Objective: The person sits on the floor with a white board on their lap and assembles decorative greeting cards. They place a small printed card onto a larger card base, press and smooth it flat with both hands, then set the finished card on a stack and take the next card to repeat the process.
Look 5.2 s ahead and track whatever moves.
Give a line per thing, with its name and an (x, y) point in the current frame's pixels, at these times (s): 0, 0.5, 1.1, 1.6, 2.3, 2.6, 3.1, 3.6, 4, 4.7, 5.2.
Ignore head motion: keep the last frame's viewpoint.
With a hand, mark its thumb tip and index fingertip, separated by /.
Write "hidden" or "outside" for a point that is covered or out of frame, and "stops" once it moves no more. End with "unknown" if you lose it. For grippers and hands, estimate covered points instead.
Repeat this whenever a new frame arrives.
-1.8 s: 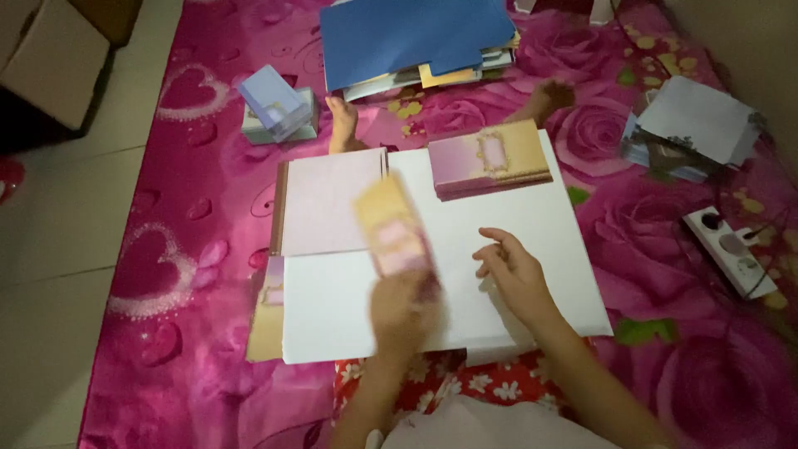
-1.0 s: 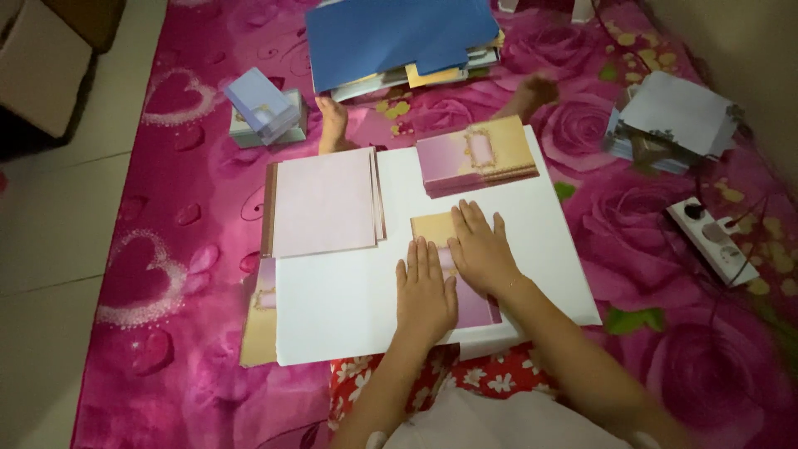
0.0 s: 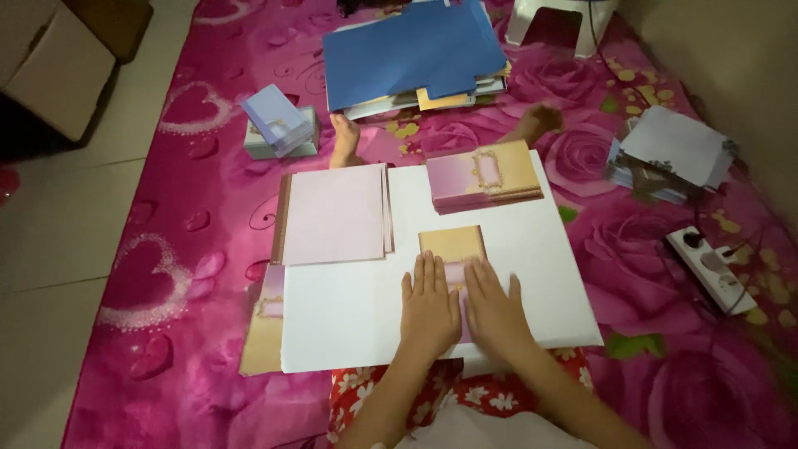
right hand: (468, 298)/(467, 269) (470, 325)/(466, 292) (470, 328)/(470, 292) (470, 312)/(468, 281) (471, 316)/(472, 281) (466, 255)/(463, 230) (467, 275)/(463, 247) (471, 310)/(467, 280) (471, 309)/(468, 277) (473, 318)/(471, 287) (473, 308)/(470, 276)

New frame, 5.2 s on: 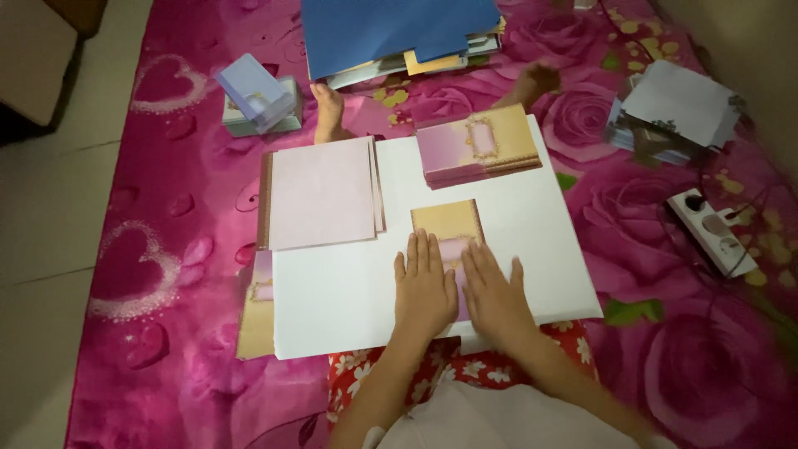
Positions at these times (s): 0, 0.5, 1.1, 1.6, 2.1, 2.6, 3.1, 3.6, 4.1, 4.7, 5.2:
left hand: (451, 271)/(431, 240) (450, 270)/(429, 238) (463, 291)/(441, 257) (461, 284)/(439, 250) (460, 257)/(437, 225) (456, 243)/(432, 213) (452, 238)/(429, 211) (453, 247)/(432, 217) (456, 269)/(436, 236) (452, 254)/(430, 221) (456, 276)/(434, 242)
right hand: (468, 285)/(464, 254) (460, 249)/(458, 221) (470, 288)/(469, 250) (472, 283)/(468, 253) (473, 283)/(469, 251) (475, 282)/(469, 250) (474, 284)/(469, 252) stops

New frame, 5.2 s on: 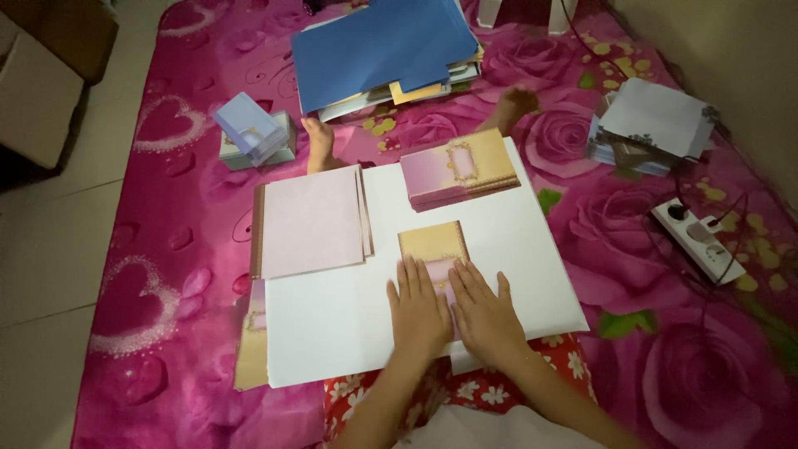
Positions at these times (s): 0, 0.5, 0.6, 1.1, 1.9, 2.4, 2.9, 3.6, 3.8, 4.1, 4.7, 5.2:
gold and purple folded card: (438, 281) (439, 280) (439, 280) (439, 281) (440, 283) (439, 284) (439, 284) (447, 308) (453, 312) (452, 309) (448, 157) (448, 159)
left hand: (442, 297)/(418, 264) (450, 308)/(425, 276) (442, 285)/(418, 255) (447, 304)/(426, 273) (436, 263)/(415, 236) (438, 267)/(416, 237) (440, 285)/(418, 255) (418, 340)/(379, 303) (440, 356)/(391, 303) (435, 354)/(410, 296) (435, 187)/(411, 161) (311, 200)/(264, 195)
right hand: (454, 307)/(454, 271) (455, 307)/(453, 270) (455, 308)/(452, 271) (456, 304)/(451, 272) (455, 305)/(451, 273) (456, 305)/(449, 273) (456, 305)/(451, 274) (458, 327)/(465, 288) (462, 332)/(476, 281) (462, 343)/(472, 262) (481, 157)/(498, 127) (490, 152)/(497, 131)

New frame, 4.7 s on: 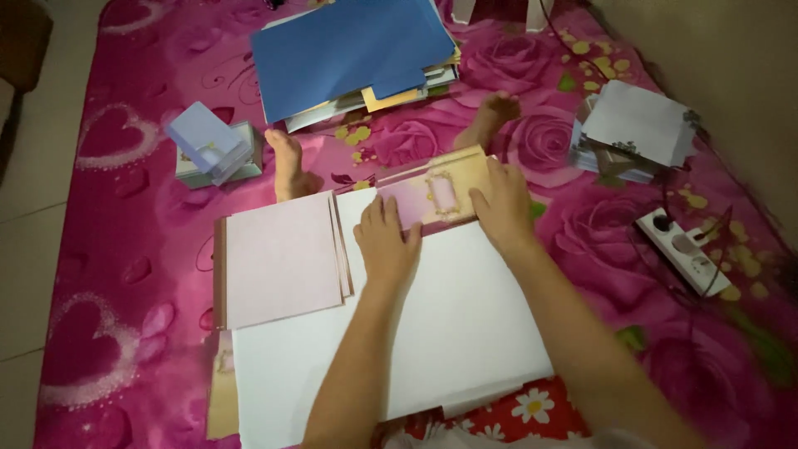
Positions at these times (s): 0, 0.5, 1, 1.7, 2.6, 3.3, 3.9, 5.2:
gold and purple folded card: (434, 193) (435, 198) (434, 206) (440, 212) stops
gold and purple folded card: (223, 382) (223, 382) (222, 402) (413, 330) (426, 325) stops
left hand: (422, 227)/(393, 199) (284, 246)/(231, 246) (238, 319)/(204, 326) (439, 405)/(435, 387) (424, 347)/(410, 309) stops
right hand: (471, 193)/(488, 160) (480, 190)/(487, 168) (473, 204)/(475, 189) (442, 346)/(436, 306) (432, 340)/(431, 304) (446, 383)/(439, 343) (449, 378)/(442, 340) (438, 352)/(435, 316)

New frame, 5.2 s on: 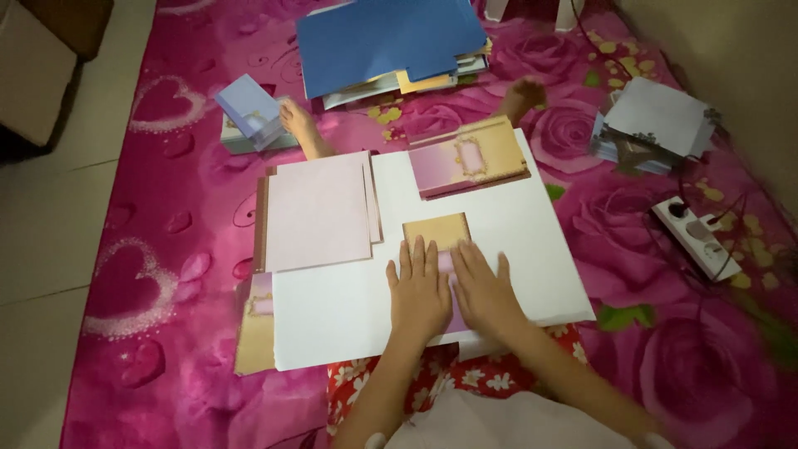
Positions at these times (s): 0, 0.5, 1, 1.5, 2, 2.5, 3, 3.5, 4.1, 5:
left hand: (444, 275)/(432, 246) (443, 275)/(428, 244) (442, 275)/(431, 245) (440, 277)/(431, 246) (444, 279)/(432, 247) (445, 277)/(433, 246) (443, 277)/(432, 246) (444, 278)/(433, 248) (445, 276)/(426, 246) (448, 294)/(429, 257)
right hand: (456, 282)/(454, 252) (456, 315)/(455, 278) (463, 300)/(457, 268) (457, 296)/(452, 264) (452, 276)/(451, 246) (452, 257)/(451, 229) (450, 248)/(446, 222) (452, 264)/(450, 236) (453, 254)/(451, 227) (460, 301)/(459, 266)

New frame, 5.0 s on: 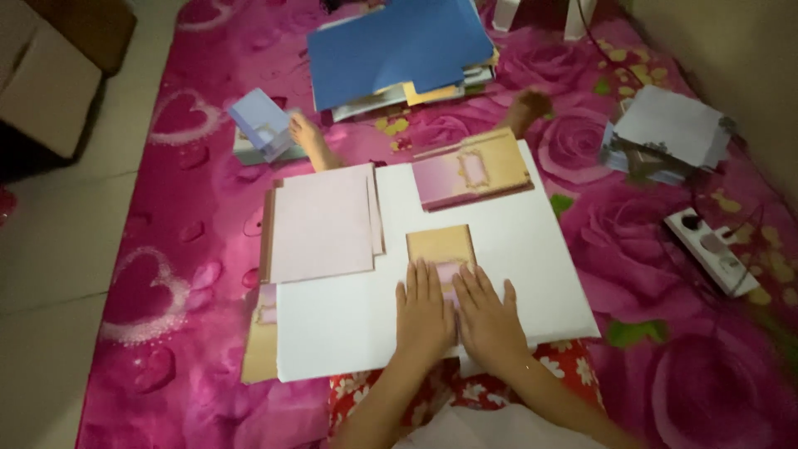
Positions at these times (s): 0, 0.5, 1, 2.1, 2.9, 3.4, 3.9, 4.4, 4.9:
left hand: (448, 306)/(429, 268) (456, 322)/(437, 289) (457, 313)/(438, 279) (454, 309)/(434, 276) (446, 282)/(424, 253) (453, 304)/(433, 269) (456, 306)/(439, 273) (457, 308)/(441, 275) (454, 294)/(435, 262)

